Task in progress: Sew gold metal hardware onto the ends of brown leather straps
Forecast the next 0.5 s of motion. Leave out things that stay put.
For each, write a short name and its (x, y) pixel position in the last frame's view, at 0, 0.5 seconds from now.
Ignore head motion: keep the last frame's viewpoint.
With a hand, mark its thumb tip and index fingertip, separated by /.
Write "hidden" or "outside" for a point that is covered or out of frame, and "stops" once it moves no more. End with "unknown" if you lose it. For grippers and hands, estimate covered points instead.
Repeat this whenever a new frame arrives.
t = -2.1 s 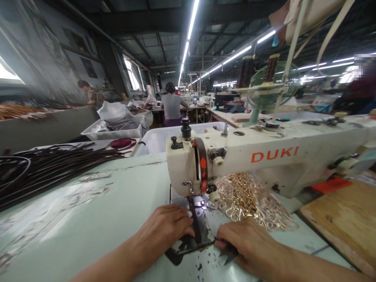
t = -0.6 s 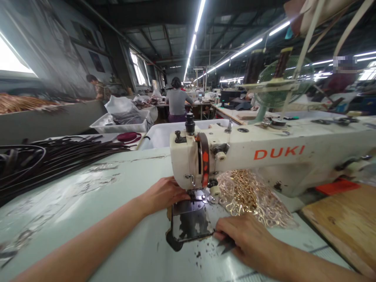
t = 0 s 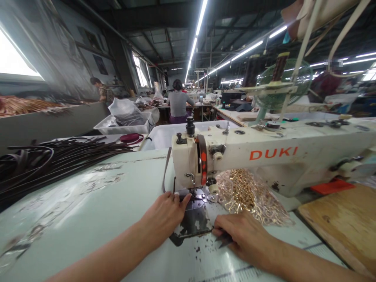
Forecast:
brown leather strap with gold clasp: (166, 180) (157, 186)

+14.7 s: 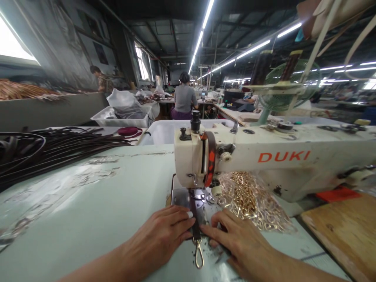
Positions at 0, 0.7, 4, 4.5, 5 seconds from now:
brown leather strap with gold clasp: (194, 213) (191, 195) hidden hidden hidden
long brown leather strap: hidden hidden hidden (118, 147) (116, 171)
dark metal thread snips: (221, 254) hidden hidden (249, 246) (242, 203)
left hand: (191, 233)/(200, 220) (188, 200)/(193, 200) unknown

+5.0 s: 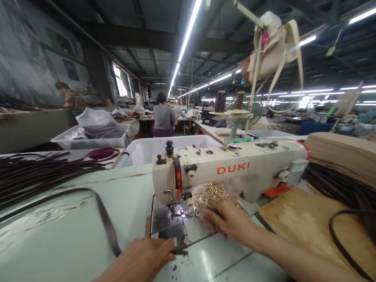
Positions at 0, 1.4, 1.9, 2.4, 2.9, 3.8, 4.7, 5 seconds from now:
long brown leather strap: (97, 197) (68, 199) (66, 199) (58, 200) (71, 200) (76, 196) (80, 196) (78, 194)
gold swivel clasp: hidden (188, 236) (185, 235) (183, 242) (189, 234) (180, 239) (179, 232) (179, 230)
dark metal thread snips: (213, 209) (208, 235) (202, 239) (204, 238) (207, 225) (189, 240) (194, 237) (193, 228)
left hand: (174, 248)/(176, 261) (175, 240)/(175, 251) (173, 238)/(169, 252) (175, 248)/(185, 240) (173, 245)/(183, 239) (167, 252)/(175, 254) (172, 236)/(175, 247) (172, 231)/(176, 238)
right hand: (205, 214)/(209, 225) (198, 239)/(197, 247) (199, 243)/(191, 246) (189, 244)/(196, 249) (192, 234)/(191, 235) (177, 249)/(185, 249) (179, 240)/(184, 247) (176, 232)/(182, 243)

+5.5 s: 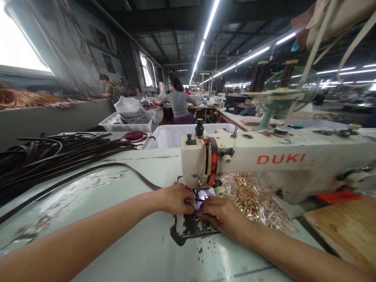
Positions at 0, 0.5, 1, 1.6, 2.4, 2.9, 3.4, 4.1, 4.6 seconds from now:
long brown leather strap: (115, 164) (120, 162) (135, 161) (148, 160) (132, 162) (131, 162) (133, 161) (125, 167) (118, 167)
gold swivel clasp: (203, 220) (200, 223) (202, 223) (199, 216) (199, 218) (199, 214) (198, 211) (197, 213) hidden
left hand: (192, 212)/(192, 211) (190, 218)/(195, 215) (191, 210)/(197, 207) (187, 205)/(205, 201) (194, 205)/(197, 206) (192, 205)/(197, 204) (192, 204)/(197, 202) (192, 197)/(197, 198) (193, 196)/(198, 196)
right hand: (203, 216)/(197, 219) (201, 215)/(198, 216) (207, 213)/(201, 210) (206, 213)/(204, 213) (214, 213)/(203, 207) (214, 207)/(208, 205) (216, 203)/(209, 202) (207, 217)/(200, 208) (201, 219)/(200, 217)

